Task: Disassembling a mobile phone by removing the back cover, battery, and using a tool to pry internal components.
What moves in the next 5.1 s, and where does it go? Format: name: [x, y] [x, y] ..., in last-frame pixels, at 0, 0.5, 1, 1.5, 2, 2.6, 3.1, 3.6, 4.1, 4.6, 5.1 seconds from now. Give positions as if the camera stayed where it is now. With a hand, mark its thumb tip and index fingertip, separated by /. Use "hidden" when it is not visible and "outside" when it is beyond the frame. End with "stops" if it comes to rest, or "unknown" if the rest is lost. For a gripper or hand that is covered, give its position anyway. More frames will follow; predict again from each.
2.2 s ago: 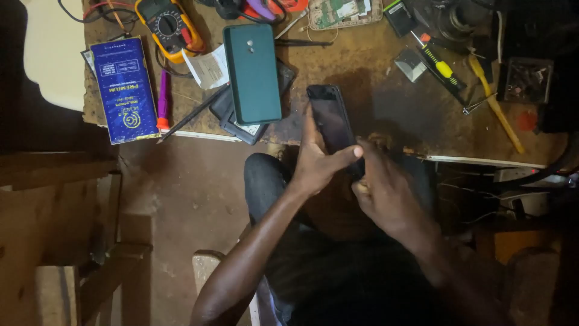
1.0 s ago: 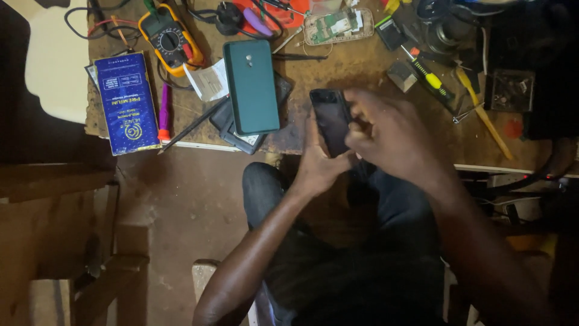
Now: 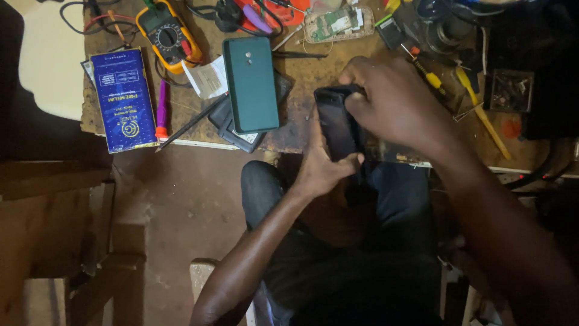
black smartphone: [340, 130] [331, 123] [314, 131] [307, 134] [308, 135] [313, 140] [309, 137] [314, 136] [309, 134] [323, 141] [324, 140]
dark phone back cover: [351, 122] [339, 122] [353, 114] [356, 107] [347, 107] stops
red phone battery: hidden hidden [319, 140] [312, 144] [314, 146] [319, 149] [320, 143] [378, 90] [342, 93] stops
left hand: [362, 151]/[322, 97] [345, 144]/[317, 103] [301, 135]/[322, 122] [264, 122]/[328, 103] [263, 123]/[329, 105] [276, 129]/[342, 131] [274, 128]/[333, 127] [284, 129]/[337, 121] [281, 124]/[334, 118] [305, 131]/[351, 128] [305, 132]/[349, 129]
right hand: [353, 97]/[344, 85] [356, 167]/[354, 134] [380, 142]/[378, 125] [369, 142]/[377, 116] [367, 139]/[376, 122] [321, 174]/[321, 167] [318, 177]/[323, 170] [391, 98]/[404, 76] [369, 116]/[372, 99] outside unknown

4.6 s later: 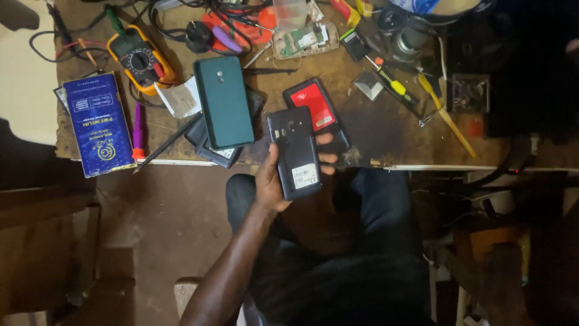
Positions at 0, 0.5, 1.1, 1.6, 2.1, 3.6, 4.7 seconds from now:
left hand: [275, 145]/[319, 139] [276, 146]/[318, 140] [277, 147]/[319, 143] [279, 148]/[319, 143] [276, 148]/[318, 142] [252, 138]/[304, 136] [261, 142]/[308, 135]

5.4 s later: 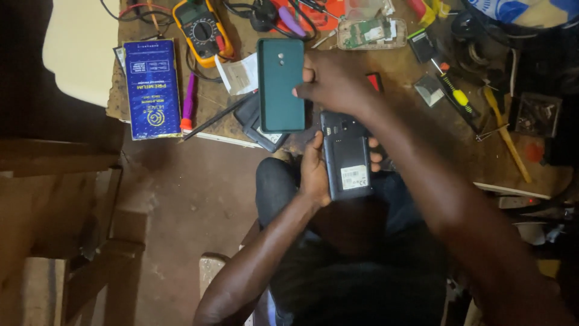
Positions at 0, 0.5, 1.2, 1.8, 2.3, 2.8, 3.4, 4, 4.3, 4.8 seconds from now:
black smartphone: [346, 154] [348, 153] [346, 152] [340, 149] [338, 147] [339, 147] [338, 146] [339, 147] [356, 162] [339, 155]
teal phone case: [281, 85] [366, 39] [411, 44] [411, 44] [411, 44] [410, 47] [487, 39] [406, 52] stops
left hand: [320, 131]/[368, 136] [321, 133]/[369, 134] [320, 131]/[361, 133] [311, 132]/[358, 130] [309, 130]/[356, 126] [309, 129]/[357, 124] [309, 128]/[358, 122] [311, 131]/[359, 128] [331, 138]/[381, 148] [309, 136]/[360, 138]
right hand: [299, 88]/[311, 85] [393, 30]/[399, 22] [347, 99]/[338, 94] [401, 144]/[405, 131] [410, 151]/[410, 140] [434, 87]/[440, 80] [501, 88]/[502, 72] [438, 90]/[434, 90] [407, 138]/[406, 141] [402, 142]/[400, 143]

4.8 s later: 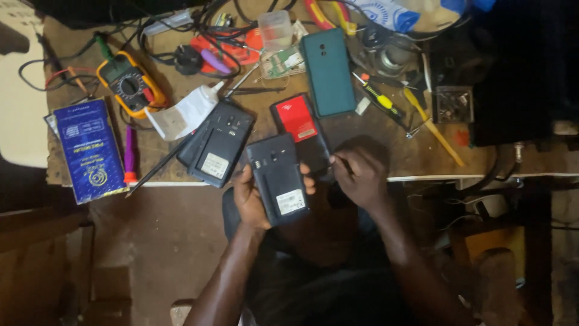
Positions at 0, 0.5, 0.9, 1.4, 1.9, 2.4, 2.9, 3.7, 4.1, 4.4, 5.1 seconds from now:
black smartphone: [279, 179] [284, 184] [288, 173] [275, 179] [292, 175] [287, 179] [293, 192] [308, 200] [305, 200] [303, 198] [294, 191]
green-handled screwdriver: [105, 48] [105, 48] [105, 48] [105, 48] [113, 38] [217, 38] [393, 178] [375, 167] [383, 170] [381, 176] [378, 177]
left hand: [246, 167]/[295, 160] [253, 173]/[297, 162] [264, 166]/[303, 159] [249, 164]/[293, 161] [269, 154]/[287, 151] [258, 167]/[309, 165] [263, 176]/[302, 145] [279, 181]/[300, 185] [273, 181]/[298, 174] [272, 178]/[299, 177] [265, 175]/[318, 165]
right hand: [335, 156]/[334, 157] [332, 154]/[333, 156] [331, 151]/[332, 150] [263, 93]/[267, 84] [82, 49]/[85, 50] [174, 52]/[171, 38] [366, 190]/[416, 148] [349, 173]/[374, 160] [365, 176]/[391, 159] [363, 180]/[388, 167] [358, 182]/[379, 168]

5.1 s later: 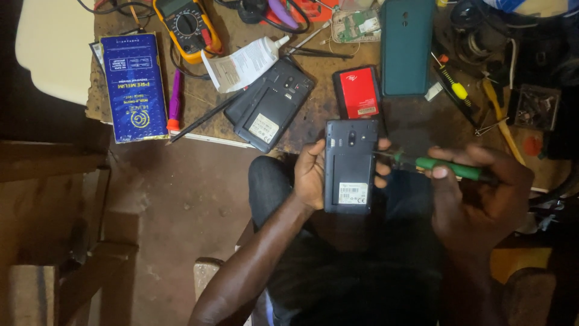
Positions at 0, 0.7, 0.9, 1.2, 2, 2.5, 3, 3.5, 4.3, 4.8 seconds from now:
black smartphone: [350, 166] [352, 177] [355, 182] [366, 192] [370, 192] [368, 191] [365, 189] [364, 186] [359, 179] [361, 183]
green-handled screwdriver: [441, 167] [399, 156] [403, 161] [401, 163] [403, 158] [397, 156] [406, 152] [417, 154] [444, 160] [436, 164]
left hand: [322, 143]/[382, 142] [330, 152]/[372, 129] [337, 150]/[379, 142] [347, 152]/[389, 149] [350, 151]/[396, 160] [347, 150]/[387, 147] [343, 148]/[389, 167] [342, 145]/[384, 133] [331, 141]/[380, 132] [337, 145]/[388, 145]
right hand: [439, 166]/[473, 154] [396, 161]/[416, 144] [396, 165]/[416, 155] [404, 177]/[408, 166] [406, 181]/[409, 159] [403, 176]/[398, 157] [397, 169]/[410, 145] [410, 168]/[423, 149] [434, 169]/[457, 154] [431, 171]/[445, 160]

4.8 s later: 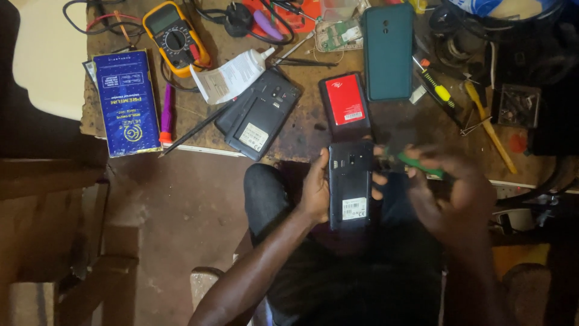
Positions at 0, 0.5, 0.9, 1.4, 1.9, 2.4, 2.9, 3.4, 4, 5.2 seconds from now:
green-handled screwdriver: [416, 164] [420, 150] [410, 148] [415, 147] [420, 148] [400, 153] [416, 159] [407, 160] [411, 157] [420, 156]
left hand: [324, 149]/[374, 147] [326, 149]/[370, 141] [323, 149]/[369, 141] [323, 148]/[368, 139] [319, 148]/[362, 135] [315, 144]/[366, 138] [318, 147]/[372, 142] [324, 150]/[379, 155] [322, 150]/[373, 149] [317, 149]/[369, 145]
right hand: [415, 170]/[426, 159] [401, 157]/[417, 149] [409, 166]/[419, 146] [412, 155]/[423, 144] [412, 156]/[426, 142] [391, 158]/[401, 151] [411, 166]/[430, 153] [409, 178]/[418, 158] [415, 174]/[424, 152] [414, 162]/[432, 154]

